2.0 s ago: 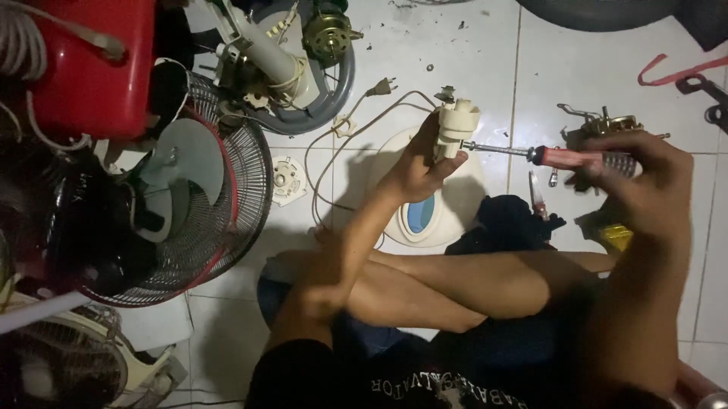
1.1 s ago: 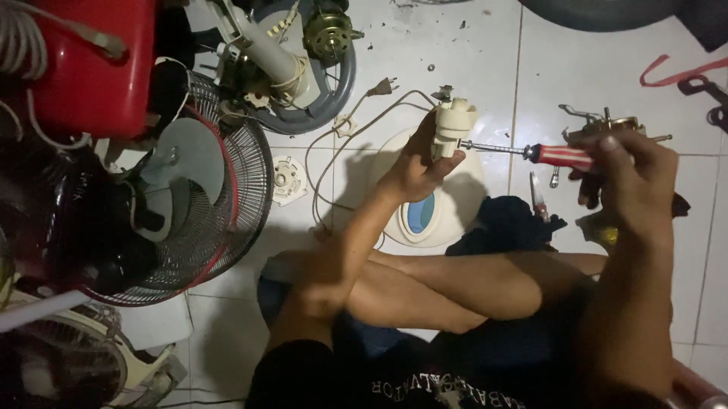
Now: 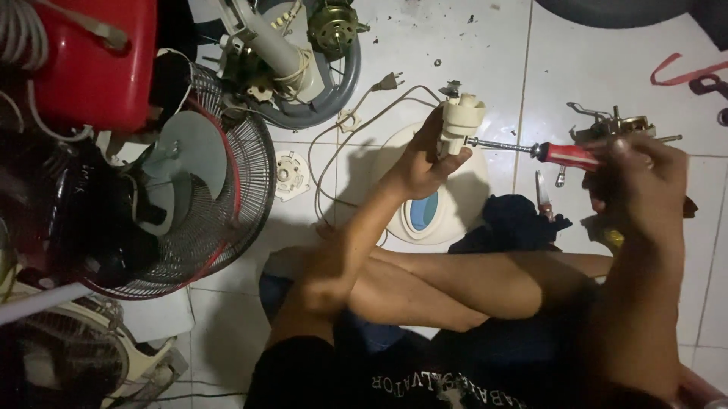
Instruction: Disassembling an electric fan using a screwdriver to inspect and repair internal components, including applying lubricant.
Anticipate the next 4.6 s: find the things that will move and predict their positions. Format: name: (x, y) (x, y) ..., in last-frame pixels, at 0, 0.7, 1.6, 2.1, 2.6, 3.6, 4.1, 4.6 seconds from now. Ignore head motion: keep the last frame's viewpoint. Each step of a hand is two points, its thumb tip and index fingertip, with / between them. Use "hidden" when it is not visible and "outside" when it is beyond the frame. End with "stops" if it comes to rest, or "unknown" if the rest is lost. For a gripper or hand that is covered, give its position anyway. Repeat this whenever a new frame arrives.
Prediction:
right hand: (616, 140)/(593, 147) (591, 177)/(608, 141) (603, 147)/(585, 141) (586, 176)/(619, 143) (582, 184)/(599, 131) (587, 181)/(623, 135) (612, 153)/(590, 150) (601, 167)/(608, 136)

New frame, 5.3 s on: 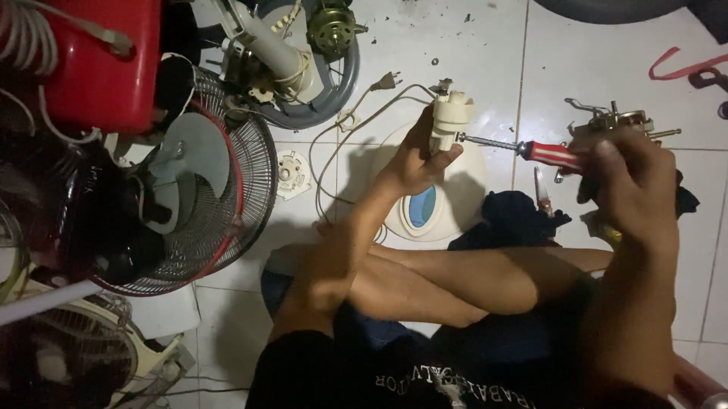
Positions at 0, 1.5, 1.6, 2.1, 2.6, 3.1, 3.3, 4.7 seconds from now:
red flag-patterned screwdriver: (546, 153) (548, 161) (546, 150) (578, 160) (587, 173) (552, 164) (547, 161) (540, 158)
cream fan stand with blue panel: (441, 166) (443, 165) (443, 166) (453, 178) (452, 185) (443, 173) stops
left hand: (456, 151)/(453, 101) (460, 150)/(454, 101) (460, 149)/(457, 104) (490, 176)/(484, 130) (490, 184)/(489, 139) (466, 163)/(463, 111) (464, 159)/(462, 109) (456, 156)/(456, 107)
right hand: (603, 145)/(583, 149) (573, 197)/(590, 158) (574, 175)/(582, 140) (634, 155)/(619, 144) (619, 193)/(638, 156) (576, 194)/(590, 163) (606, 144)/(584, 168) (559, 196)/(576, 146)

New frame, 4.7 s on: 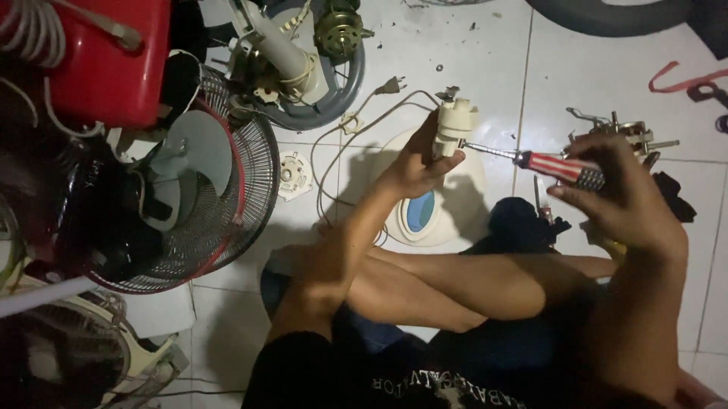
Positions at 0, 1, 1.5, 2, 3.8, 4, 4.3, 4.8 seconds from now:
red flag-patterned screwdriver: (539, 162) (548, 160) (549, 163) (591, 180) hidden (621, 163) (605, 165) (594, 167)
cream fan stand with blue panel: (442, 170) (443, 173) (448, 175) (455, 194) (427, 177) (430, 179) (427, 179) (418, 181)
left hand: (458, 159)/(459, 110) (460, 158)/(459, 107) (467, 164)/(469, 113) (426, 159)/(462, 111) (436, 173)/(435, 155) (433, 174)/(435, 148) (427, 175)/(432, 159) (444, 203)/(428, 172)
right hand: (558, 199)/(574, 151) (572, 169)/(579, 152) (593, 169)/(590, 147) (614, 199)/(624, 169) unknown

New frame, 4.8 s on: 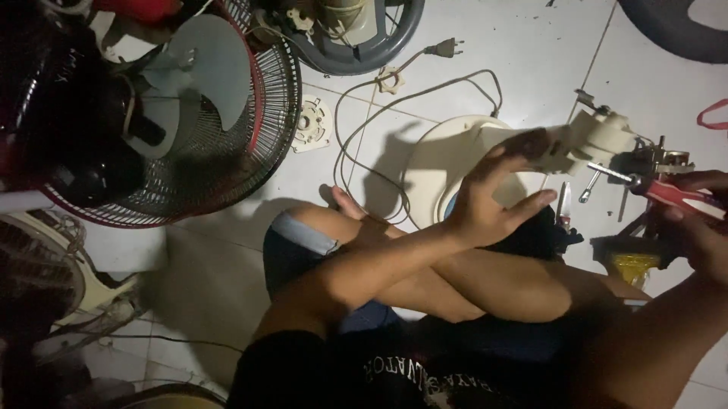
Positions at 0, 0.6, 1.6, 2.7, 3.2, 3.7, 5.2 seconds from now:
red flag-patterned screwdriver: (662, 192) (641, 186) (624, 224) (615, 245) (610, 250) (600, 249) (619, 254)
cream fan stand with blue panel: (512, 168) (508, 163) (510, 178) (498, 197) (497, 195) (499, 192) (506, 197)
left hand: (549, 198)/(539, 160) (555, 167)/(535, 138) (551, 174)/(527, 155) (552, 196)/(537, 168) (553, 196)/(536, 174) (554, 195)/(535, 172) (565, 202)/(545, 172)
right hand: (673, 214)/(679, 186) (645, 213)/(686, 187) (624, 266)/(650, 235) (619, 290)/(633, 253) (647, 283)/(607, 258) (628, 277)/(600, 255) (640, 290)/(624, 271)

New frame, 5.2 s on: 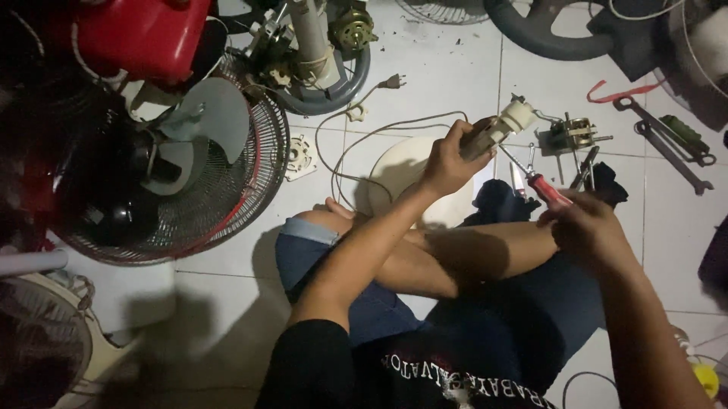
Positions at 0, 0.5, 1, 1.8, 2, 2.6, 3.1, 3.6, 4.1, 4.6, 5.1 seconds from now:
left hand: (491, 155)/(471, 137) (491, 157)/(473, 139) (495, 159)/(476, 145) (494, 156)/(475, 139) (496, 157)/(476, 139) (496, 159)/(480, 145) (495, 160)/(480, 146) (495, 162)/(481, 147) stops
right hand: (558, 200)/(547, 198) (554, 201)/(558, 217) (544, 197)/(542, 225) (556, 180)/(535, 204) (548, 210)/(556, 192) (554, 222)/(567, 190) (569, 195)/(557, 206) (548, 204)/(552, 202) (553, 220)/(561, 192) (559, 199)/(545, 212) (553, 210)/(561, 189)

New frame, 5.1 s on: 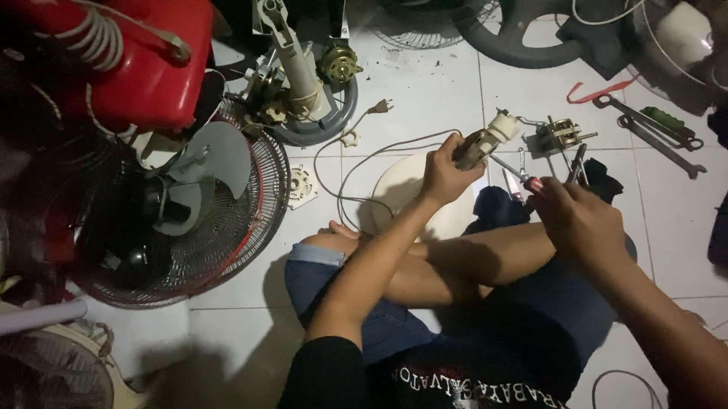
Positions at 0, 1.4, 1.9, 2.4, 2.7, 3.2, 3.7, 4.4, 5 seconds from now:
red flag-patterned screwdriver: (531, 183) (524, 189) (526, 189) (518, 168) (483, 190) (489, 193) (495, 195) (487, 194) (487, 196)
cream fan stand with blue panel: (446, 174) (443, 175) (441, 176) (459, 182) (460, 178) (482, 180) (479, 178) (477, 184) (487, 186)
left hand: (482, 164)/(467, 153) (481, 164)/(483, 130) (479, 164)/(480, 131) (544, 110)/(513, 89) (485, 122)/(472, 117) (496, 128)/(494, 128) (501, 125)/(498, 121) (512, 131)/(495, 127) (511, 133)/(514, 132)
right hand: (537, 201)/(542, 180) (527, 203)/(531, 199) (526, 196)/(527, 200) (521, 180)/(529, 181) (485, 196)/(487, 193) (493, 200)/(495, 202) (496, 202)/(498, 203) stops

